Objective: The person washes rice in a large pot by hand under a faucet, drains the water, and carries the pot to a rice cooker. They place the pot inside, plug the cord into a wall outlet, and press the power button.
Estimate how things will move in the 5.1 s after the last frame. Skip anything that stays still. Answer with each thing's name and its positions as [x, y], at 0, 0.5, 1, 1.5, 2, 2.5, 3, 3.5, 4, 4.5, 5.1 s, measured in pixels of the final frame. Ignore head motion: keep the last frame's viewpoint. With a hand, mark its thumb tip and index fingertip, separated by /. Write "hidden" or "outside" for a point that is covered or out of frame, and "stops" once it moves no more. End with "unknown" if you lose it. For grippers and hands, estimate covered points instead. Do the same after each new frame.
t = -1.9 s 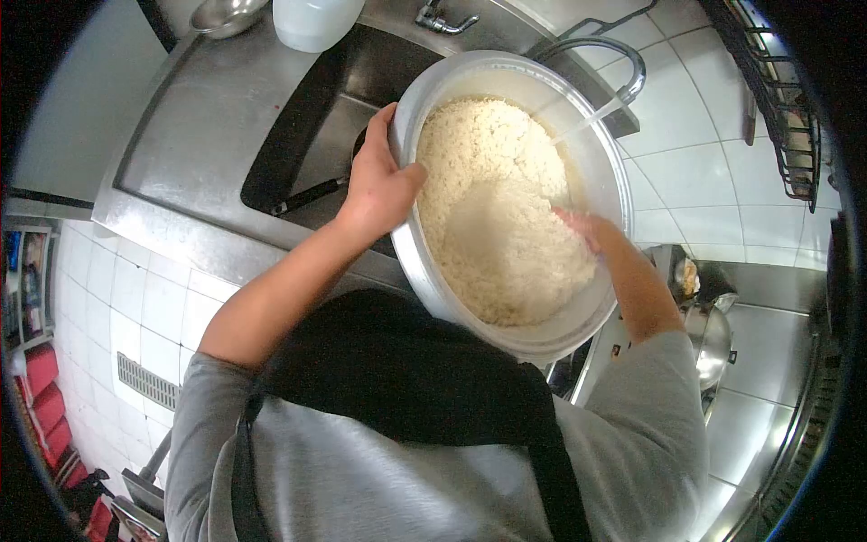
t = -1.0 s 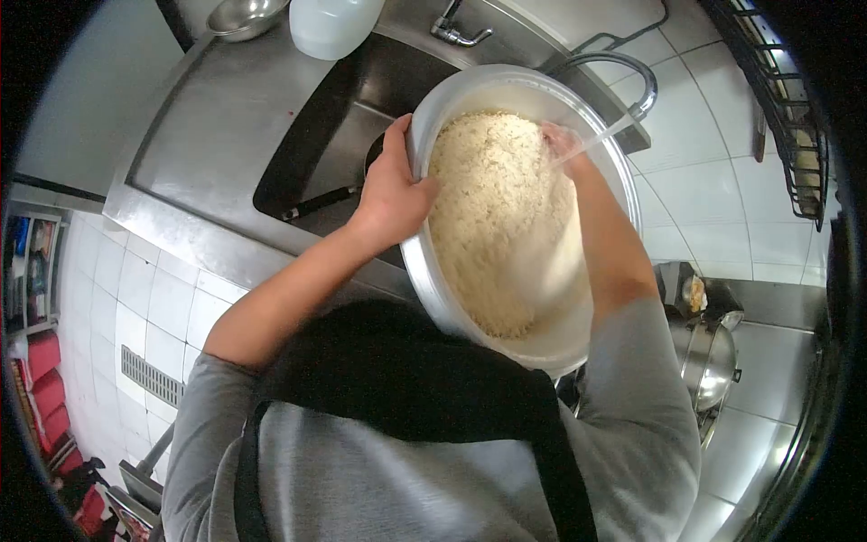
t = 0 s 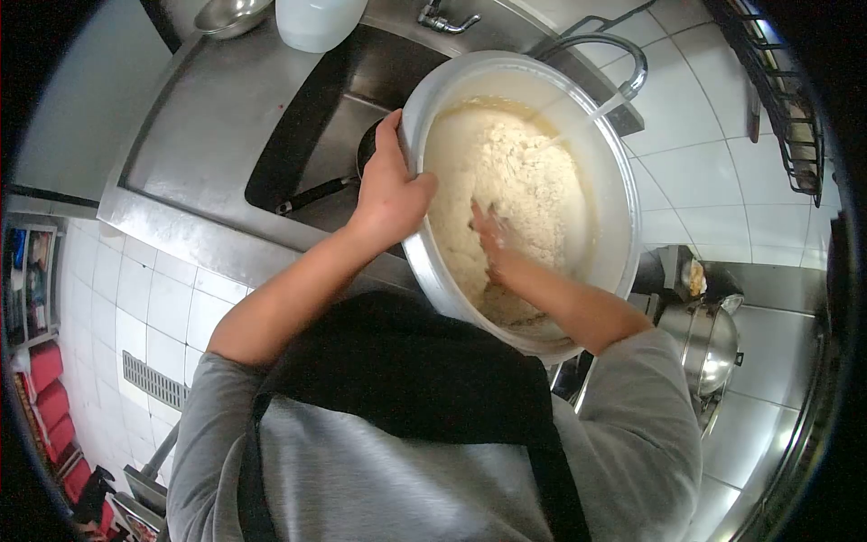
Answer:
right hand: [471, 256]/[470, 205] [544, 181]/[553, 171] [513, 229]/[484, 235] [503, 114]/[515, 111] [508, 292]/[502, 252] [448, 183]/[455, 172] [550, 227]/[552, 234] [534, 162]/[526, 168] [496, 93]/[485, 90] [522, 296]/[505, 253] [450, 199]/[456, 184]

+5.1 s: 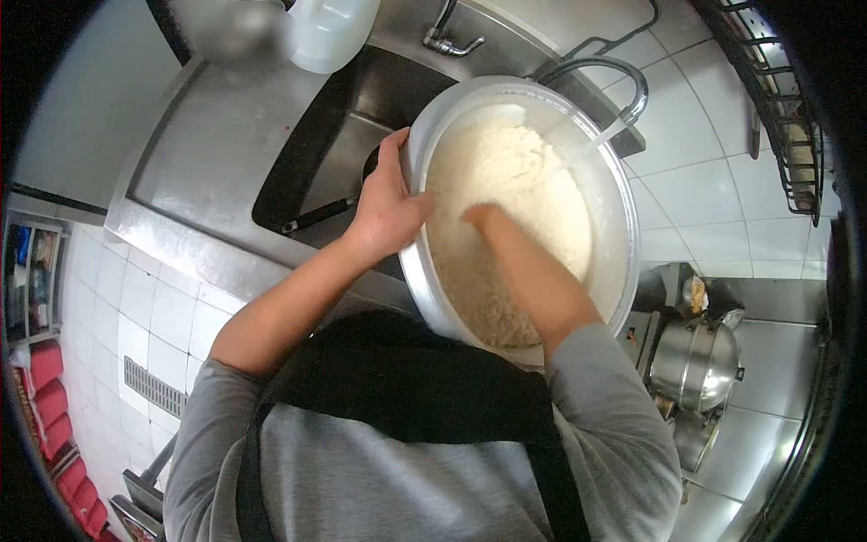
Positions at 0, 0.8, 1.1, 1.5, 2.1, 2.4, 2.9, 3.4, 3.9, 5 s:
large metal pot of rice: [519, 226] [518, 227] [519, 228] [519, 230] [518, 226] [519, 226] [517, 226] [517, 224] [524, 232] [545, 239]
left hand: [426, 192]/[405, 133] [428, 190]/[405, 134] [427, 191]/[404, 132] [427, 193]/[403, 131] [427, 191]/[405, 131] [423, 199]/[405, 136] [427, 191]/[405, 133] [427, 191]/[405, 133] [428, 194]/[408, 132] [429, 203]/[422, 137]
right hand: [453, 223]/[459, 208] [493, 236]/[478, 234] [541, 186]/[537, 182] [482, 194]/[489, 174] [461, 284]/[457, 261] [492, 199]/[505, 190] [524, 261]/[511, 272] [542, 218]/[546, 213] [483, 224]/[492, 194] [525, 221]/[532, 222]

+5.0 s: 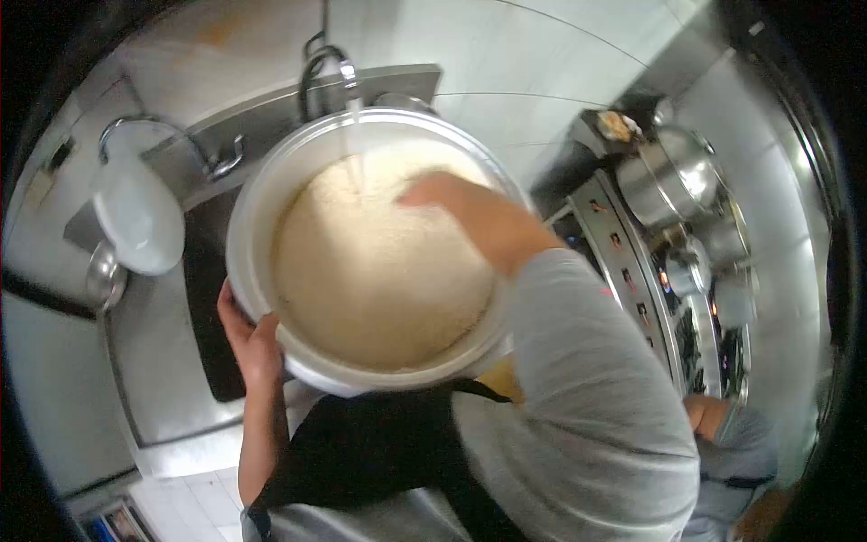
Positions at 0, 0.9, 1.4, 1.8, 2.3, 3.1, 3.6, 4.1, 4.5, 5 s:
large metal pot of rice: [383, 251] [325, 287] [316, 299] [321, 289] [343, 271] [346, 270] [348, 269] [345, 274] [338, 282] [359, 279]
left hand: [273, 317]/[234, 277] [270, 313]/[226, 289] [265, 314]/[222, 290] [271, 308]/[227, 289] [271, 309]/[227, 281] [269, 309]/[229, 283] [268, 310]/[226, 283] [282, 311]/[238, 291] [270, 312]/[225, 289] [269, 300]/[236, 290]
right hand: [394, 228]/[404, 220] [406, 177]/[403, 166] [374, 255]/[338, 222] [440, 290]/[412, 263] [368, 215]/[376, 196] [359, 227]/[342, 238] [322, 262]/[316, 216] [412, 309]/[413, 292] [325, 244]/[321, 247] [356, 135]/[350, 134]

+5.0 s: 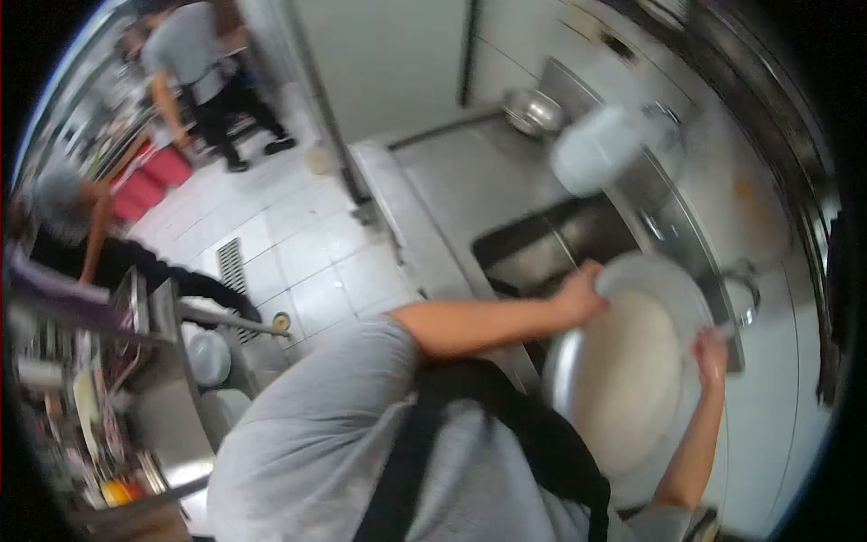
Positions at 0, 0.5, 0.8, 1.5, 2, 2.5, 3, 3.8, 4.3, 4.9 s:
large metal pot of rice: [631, 377] [638, 380] [632, 356] [526, 228] stops
left hand: [605, 306]/[601, 272] [613, 297]/[613, 288] [601, 251]/[601, 243] [467, 77]/[468, 65] [471, 73]/[470, 61] [487, 73]/[484, 60] [491, 71]/[490, 59] [499, 71]/[496, 55] [500, 68]/[496, 53] [513, 67]/[503, 54]
right hand: [700, 334]/[698, 329] [706, 430]/[696, 430] [697, 422]/[685, 419] [613, 292]/[594, 293] [617, 289]/[592, 290] [618, 295]/[594, 291] [613, 295]/[587, 294] [615, 301]/[587, 296] [618, 300]/[590, 295] [597, 293]/[581, 288]

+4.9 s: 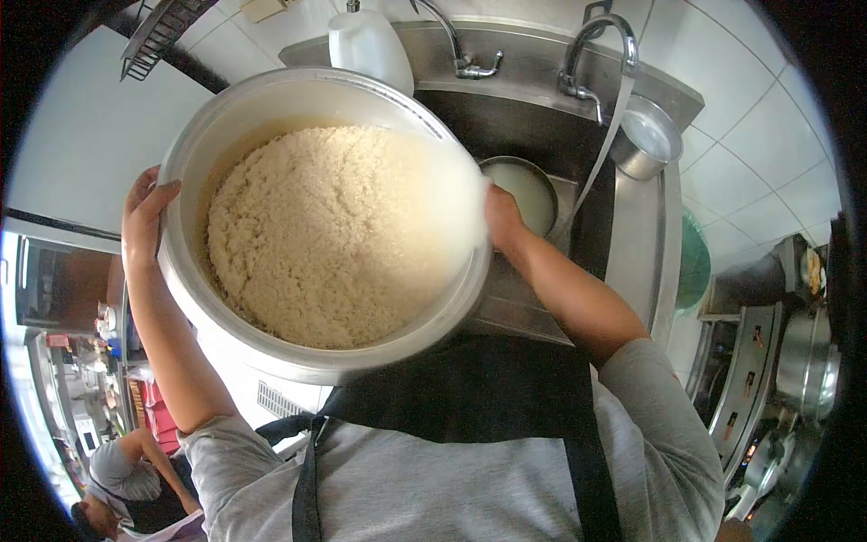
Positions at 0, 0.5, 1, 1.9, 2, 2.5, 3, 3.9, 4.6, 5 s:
large metal pot of rice: [324, 225] [324, 225] [324, 225] [325, 224] [327, 224] [327, 223] [329, 222] [331, 219] [365, 224] [552, 232]
left hand: [171, 181]/[172, 167] [170, 185]/[171, 168] [171, 182]/[172, 164] [173, 169]/[173, 153] [173, 168]/[174, 152] [175, 164]/[175, 149] [177, 164]/[177, 146] [180, 157]/[180, 137] [200, 161]/[200, 148] [409, 150]/[405, 137]
right hand: [472, 184]/[460, 193] [488, 178]/[465, 191] [488, 189]/[470, 199] [480, 190]/[464, 200] [485, 188]/[461, 196] [487, 191]/[467, 200] [492, 193]/[470, 202] [493, 193]/[471, 200] [549, 196]/[532, 202] [729, 260]/[700, 264]

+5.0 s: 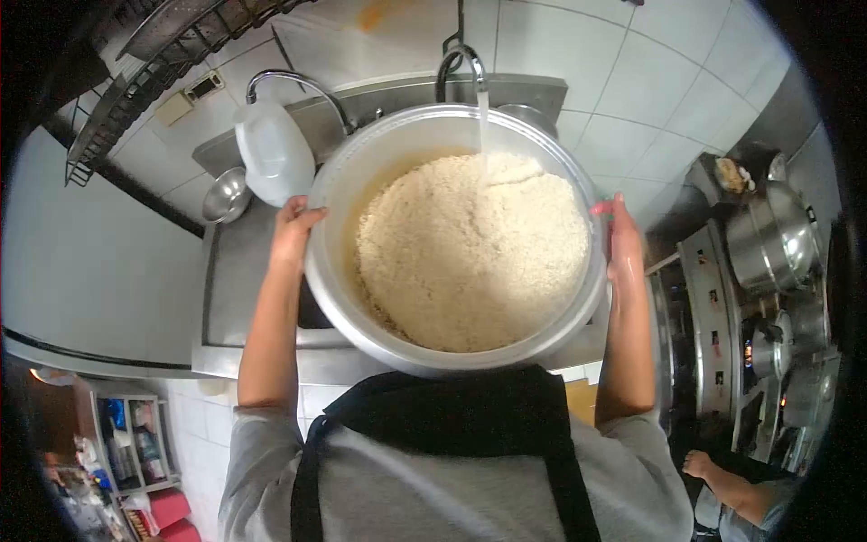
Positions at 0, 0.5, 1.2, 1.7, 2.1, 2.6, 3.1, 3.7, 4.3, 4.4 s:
large metal pot of rice: [455, 238] [486, 237] [462, 236] [451, 228] [455, 224] [453, 224] [451, 220] [451, 224] [495, 236] [497, 236]
left hand: [323, 211]/[317, 202] [372, 224]/[361, 212] [373, 238]/[357, 219] stops
right hand: [618, 196]/[595, 212] [617, 190]/[619, 192] [540, 227]/[560, 223] [485, 185]/[494, 178] [473, 169]/[491, 167] [539, 261]/[517, 236] [412, 199]/[411, 195] [529, 303]/[547, 255] [462, 139]/[462, 151] [476, 120]/[469, 131]

